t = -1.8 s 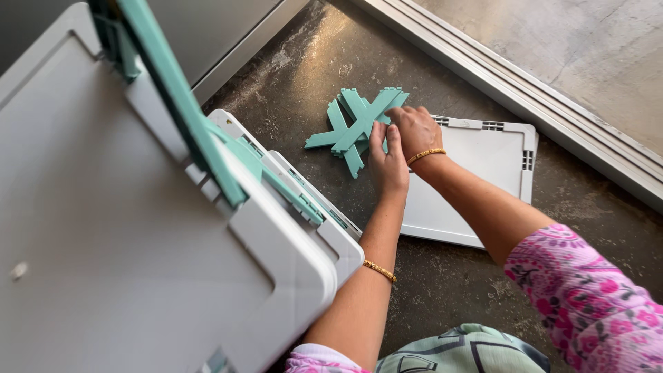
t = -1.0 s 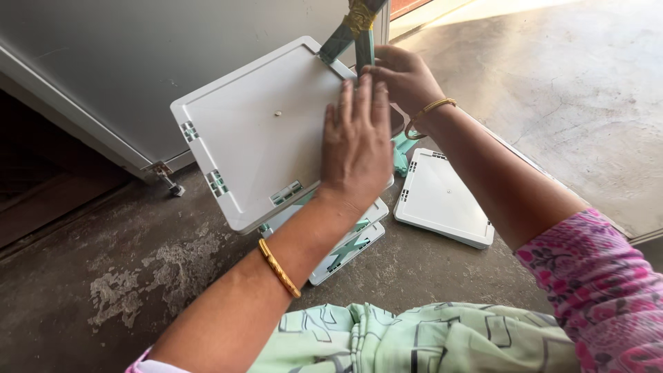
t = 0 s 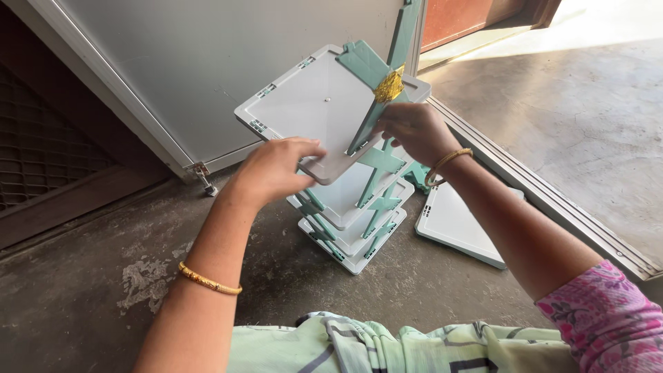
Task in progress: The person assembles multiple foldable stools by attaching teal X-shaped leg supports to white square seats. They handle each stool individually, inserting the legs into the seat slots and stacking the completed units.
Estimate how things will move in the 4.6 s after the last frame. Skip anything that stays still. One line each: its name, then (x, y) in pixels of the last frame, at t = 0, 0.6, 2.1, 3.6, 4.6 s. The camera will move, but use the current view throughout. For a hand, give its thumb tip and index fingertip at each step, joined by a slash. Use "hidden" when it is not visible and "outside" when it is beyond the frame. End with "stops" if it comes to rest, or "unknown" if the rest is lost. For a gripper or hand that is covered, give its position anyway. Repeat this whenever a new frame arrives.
white and teal tiered rack: (337, 155) (323, 154) (313, 135) stops
teal X-shaped support with gold tape: (388, 86) (381, 94) (368, 71) (397, 160) (407, 151)
left hand: (323, 172)/(327, 144) (357, 127)/(348, 129) (335, 96)/(340, 94) (391, 170)/(369, 172) (450, 95)/(431, 76)
right hand: (380, 122)/(372, 126) (399, 110)/(399, 84) (403, 82)/(398, 80) (406, 180)/(405, 176) (424, 70)/(423, 62)

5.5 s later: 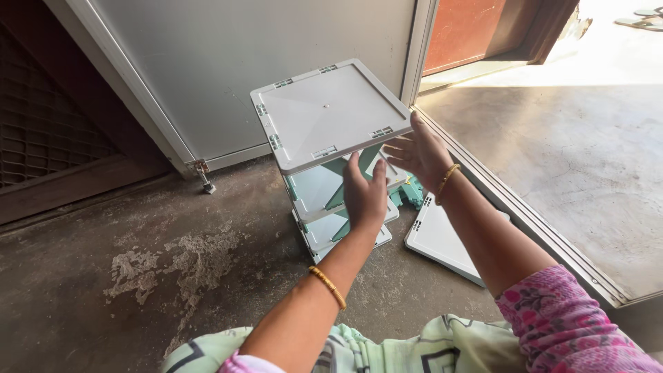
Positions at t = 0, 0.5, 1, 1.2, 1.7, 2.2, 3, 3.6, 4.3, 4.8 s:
white and teal tiered rack: (334, 155) (335, 151) (340, 141) (341, 140) (338, 142) (338, 144) (347, 150) (356, 143) (336, 146) (337, 145)
left hand: (380, 159)/(355, 149) (367, 138)/(376, 139) (358, 139)/(371, 143) (360, 138)/(372, 142) (361, 137)/(374, 139) (313, 154)/(318, 160) (335, 166)/(346, 166) (284, 108)/(292, 114) (299, 152)/(294, 148) (307, 145)/(305, 143)
right hand: (419, 114)/(396, 131) (411, 117)/(394, 133) (399, 127)/(395, 133) (401, 127)/(396, 130) (397, 122)/(390, 127) (395, 124)/(386, 131) (428, 107)/(410, 116) (416, 118)/(404, 126) (411, 88)/(390, 86) (427, 111)/(412, 117)

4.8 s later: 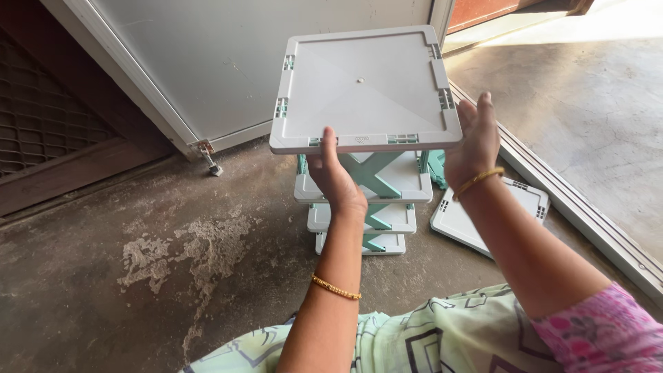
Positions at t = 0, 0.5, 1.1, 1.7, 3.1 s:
white and teal tiered rack: (363, 135) (359, 144) (347, 145) (351, 152) (347, 159)
left hand: (326, 134)/(322, 129) (312, 163)/(325, 144) (307, 164)/(337, 162) (328, 160)/(345, 149) (329, 164)/(342, 158)
right hand: (485, 94)/(459, 100) (433, 142)/(411, 136) (434, 159)/(419, 142) (427, 149)/(412, 142) (415, 154)/(404, 142)

